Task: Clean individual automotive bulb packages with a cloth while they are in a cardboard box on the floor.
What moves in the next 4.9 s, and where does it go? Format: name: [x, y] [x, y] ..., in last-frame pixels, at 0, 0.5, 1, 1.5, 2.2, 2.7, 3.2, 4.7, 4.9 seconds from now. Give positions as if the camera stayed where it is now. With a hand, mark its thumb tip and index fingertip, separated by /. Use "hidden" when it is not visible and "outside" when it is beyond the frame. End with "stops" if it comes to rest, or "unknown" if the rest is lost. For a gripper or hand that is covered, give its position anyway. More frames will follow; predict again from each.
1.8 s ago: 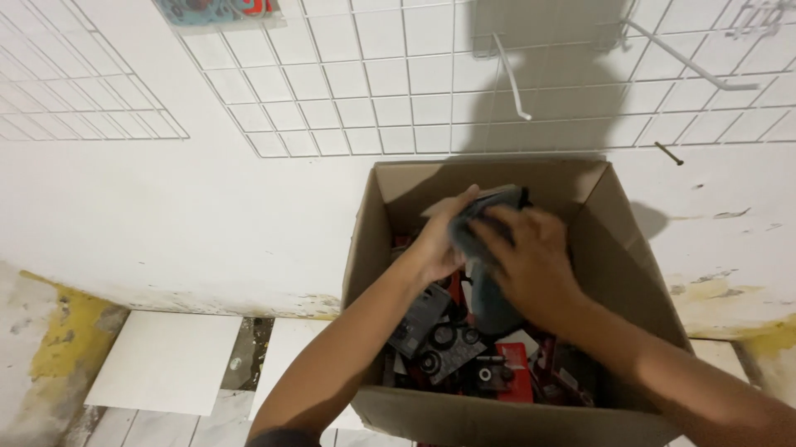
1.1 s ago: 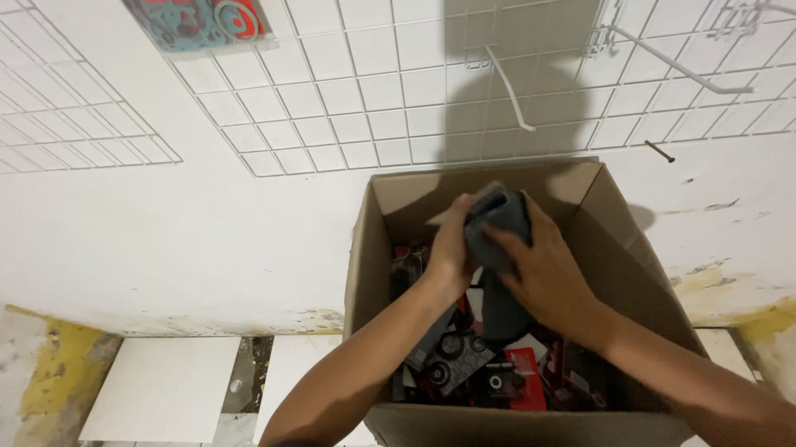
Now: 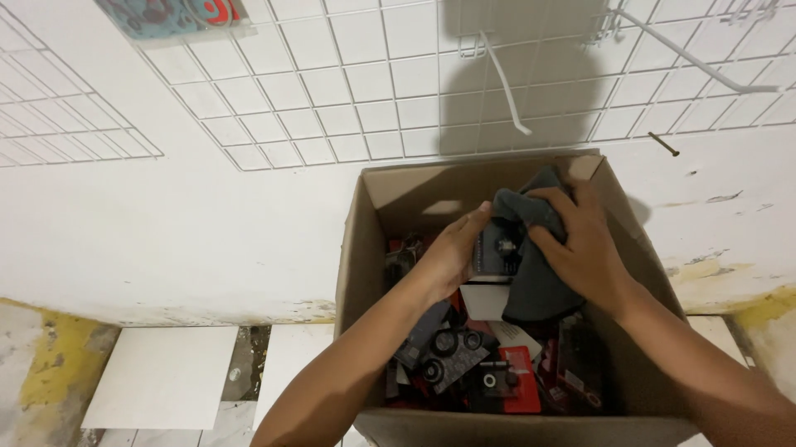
blue bulb blister package: [498, 246] [518, 209] [512, 231] [509, 243] [494, 236] [517, 252] [519, 240] [525, 242] [516, 233]
gray and yellow cloth: [537, 251] [545, 250] [555, 241] [558, 254] [508, 246] [550, 246] [549, 247] [558, 230] [548, 228]
left hand: [499, 194]/[499, 207] [488, 200]/[494, 207] [484, 201]/[459, 185] [449, 220]/[443, 210] [487, 205]/[483, 195] [510, 211]/[500, 199] [500, 218]/[501, 184] [503, 226]/[505, 196] [493, 213]/[488, 188]
right hand: [532, 222]/[527, 196] [548, 224]/[533, 201] [547, 201]/[552, 180] [540, 219]/[543, 193] [517, 256]/[500, 193] [549, 205]/[520, 195] [545, 220]/[531, 184] [568, 212]/[537, 189] [566, 222]/[522, 202]

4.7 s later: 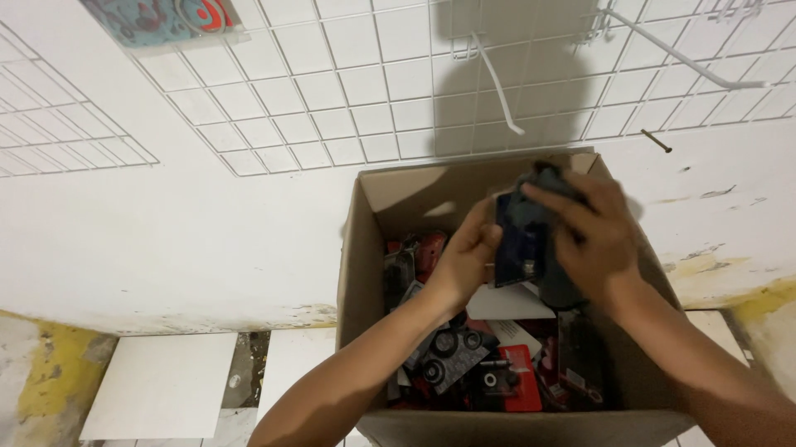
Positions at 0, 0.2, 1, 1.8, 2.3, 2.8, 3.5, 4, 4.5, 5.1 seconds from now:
blue bulb blister package: [520, 242] [511, 233] [474, 206] [461, 195] [464, 192] [456, 193] [498, 224] [497, 225] [500, 238] [488, 225]
gray and yellow cloth: [552, 230] [542, 228] [516, 245] [525, 249] [506, 239] [523, 244] [548, 218] [548, 232] [534, 231] [521, 252]
left hand: [498, 226]/[500, 197] [488, 214]/[482, 189] [437, 199]/[443, 183] [427, 176]/[429, 174] [420, 169]/[409, 179] [420, 188]/[437, 199] [469, 205]/[478, 220] [448, 195]/[463, 199] [481, 218]/[485, 234] [468, 209]/[476, 216]
right hand: [562, 212]/[531, 189] [560, 222]/[515, 202] [533, 245]/[507, 225] [547, 236]/[524, 226] [527, 251]/[496, 245] [538, 257]/[514, 225] [562, 197]/[537, 170] [556, 224]/[538, 183] [532, 212]/[509, 176] [534, 226]/[506, 191]

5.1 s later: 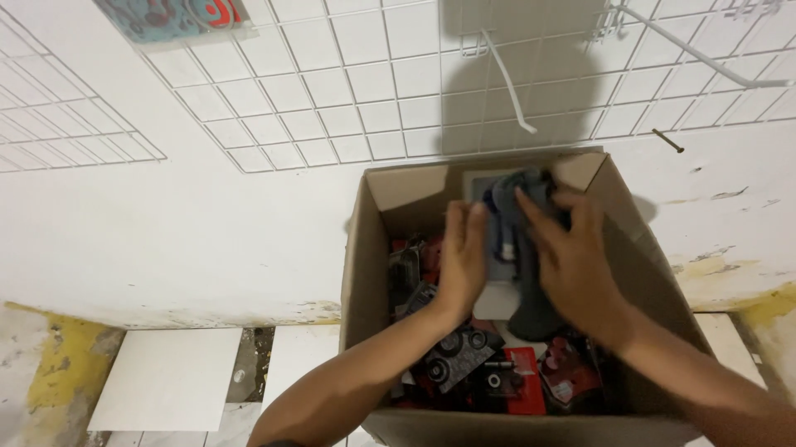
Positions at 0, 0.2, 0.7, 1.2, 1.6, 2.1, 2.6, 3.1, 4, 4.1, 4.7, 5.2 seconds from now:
blue bulb blister package: [495, 227] [486, 222] [513, 234] [523, 258] [523, 252] [508, 210] [524, 246] [514, 224] [497, 218] [495, 209] [482, 204] [499, 225]
gray and yellow cloth: [529, 255] [520, 255] [545, 225] [541, 217] [535, 218] [544, 224] [549, 227] [520, 234] [516, 255] [519, 255] [527, 243] [540, 270]
left hand: [475, 211]/[483, 218] [458, 199]/[451, 191] [494, 198]/[482, 185] [509, 228]/[512, 201] [502, 234]/[503, 199] [480, 193]/[491, 173] [482, 191]/[500, 204] [463, 177]/[492, 185] [465, 168]/[466, 190] [494, 180]/[470, 180] [481, 199]/[457, 187] [503, 207]/[474, 183]
right hand: [542, 228]/[514, 193] [534, 229]/[509, 193] [565, 203]/[531, 186] [540, 220]/[503, 222] [550, 215]/[521, 224] [531, 248]/[521, 254] [547, 213]/[530, 217] [516, 245]/[509, 252] [493, 293]/[491, 286] [506, 276]/[503, 270] [493, 283]/[497, 280] [563, 217]/[533, 229]

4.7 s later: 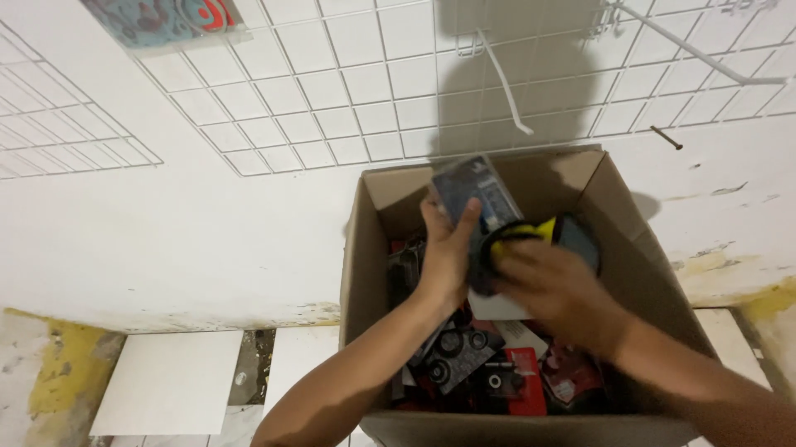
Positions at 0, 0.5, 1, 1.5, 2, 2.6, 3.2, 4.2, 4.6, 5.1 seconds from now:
blue bulb blister package: [479, 205] [497, 226] [497, 232] [518, 252] [504, 207] [495, 206] [522, 249] [508, 223] [505, 225] [476, 198]
gray and yellow cloth: [525, 243] [537, 270] [539, 259] [550, 254] [528, 238] [517, 243] [543, 250] [555, 244] [548, 247] [517, 288]
left hand: [478, 200]/[454, 188] [500, 207]/[471, 184] [470, 193]/[473, 188] [498, 185]/[489, 192] [456, 161]/[489, 190] [460, 174]/[477, 195] [528, 224]/[511, 196] [486, 209]/[466, 179] [484, 204]/[467, 178] [435, 184]/[429, 178]
right hand: [491, 284]/[495, 281] [561, 217]/[531, 229] [560, 215]/[528, 219] [566, 220]/[527, 222] [518, 262]/[506, 266] [511, 259]/[479, 251] [554, 215]/[514, 205] [578, 208]/[541, 205] [569, 211]/[537, 200] [535, 256]/[509, 258]

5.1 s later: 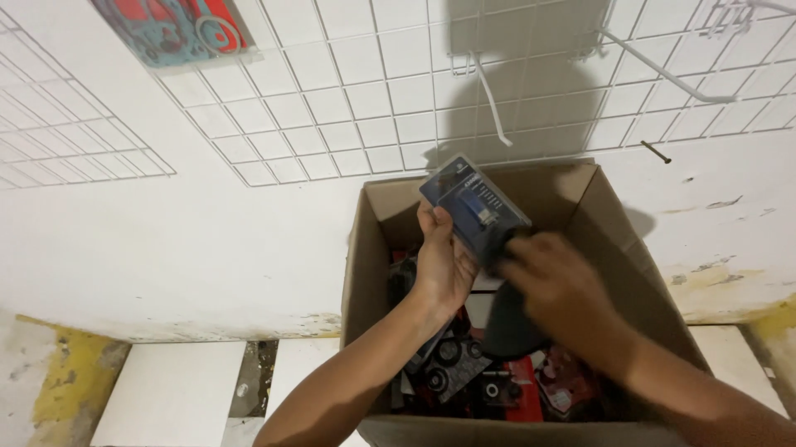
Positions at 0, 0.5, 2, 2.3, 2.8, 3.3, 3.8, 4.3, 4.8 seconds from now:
blue bulb blister package: [474, 209] [469, 203] [515, 252] [516, 261] [503, 235] [516, 244] [479, 217] [500, 237] [475, 220]
gray and yellow cloth: [512, 296] [524, 286] [543, 260] [530, 233] [551, 249] [558, 251] [532, 274] [538, 262] [531, 275]
left hand: [434, 195]/[429, 188] [439, 201]/[467, 191] [499, 231]/[494, 215] [499, 244]/[497, 220] [479, 216]/[481, 198] [505, 212]/[498, 202] [453, 208]/[451, 195] [476, 213]/[467, 208] [446, 204]/[441, 202]
right hand: [531, 264]/[505, 267] [540, 252]/[516, 252] [560, 220]/[533, 223] [540, 230]/[508, 241] [573, 204]/[544, 212] [576, 206]/[538, 199] [549, 245]/[517, 244] [558, 223]/[525, 217] [550, 247]/[516, 250]

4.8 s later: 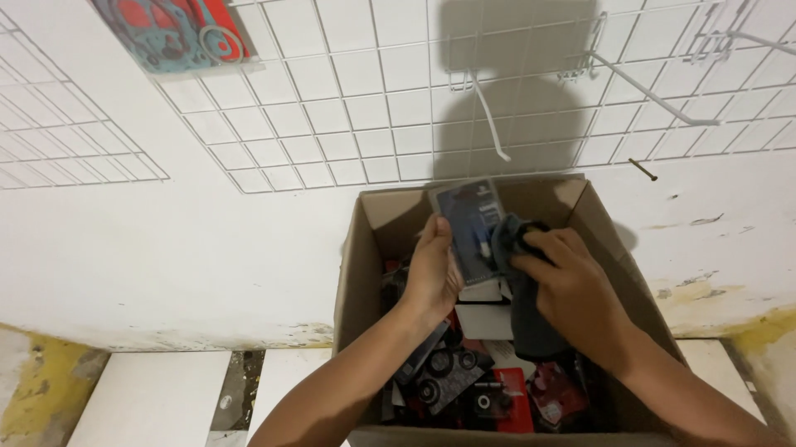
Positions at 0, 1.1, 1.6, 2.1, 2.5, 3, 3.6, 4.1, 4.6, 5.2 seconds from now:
blue bulb blister package: [471, 231] [468, 229] [466, 231] [479, 226] [496, 248] [500, 265] [472, 230] [459, 217] [473, 231] [471, 221]
gray and yellow cloth: [526, 286] [519, 289] [502, 270] [498, 305] [502, 282] [533, 272] [523, 284] [521, 296] [517, 287] [488, 307]
left hand: [443, 215]/[438, 213] [436, 220]/[430, 221] [430, 224]/[450, 221] [434, 210]/[467, 200] [455, 204]/[483, 209] [484, 240]/[482, 217] [439, 215]/[464, 206] [416, 205]/[436, 189] [444, 214]/[462, 206] [422, 218]/[440, 212]
right hand: [545, 259]/[512, 261] [540, 261]/[514, 259] [514, 296]/[487, 290] [502, 282]/[482, 276] [526, 243]/[495, 241] [544, 234]/[516, 237] [552, 241]/[533, 239] [544, 261]/[517, 268] [535, 257]/[514, 254] [498, 283]/[474, 288]

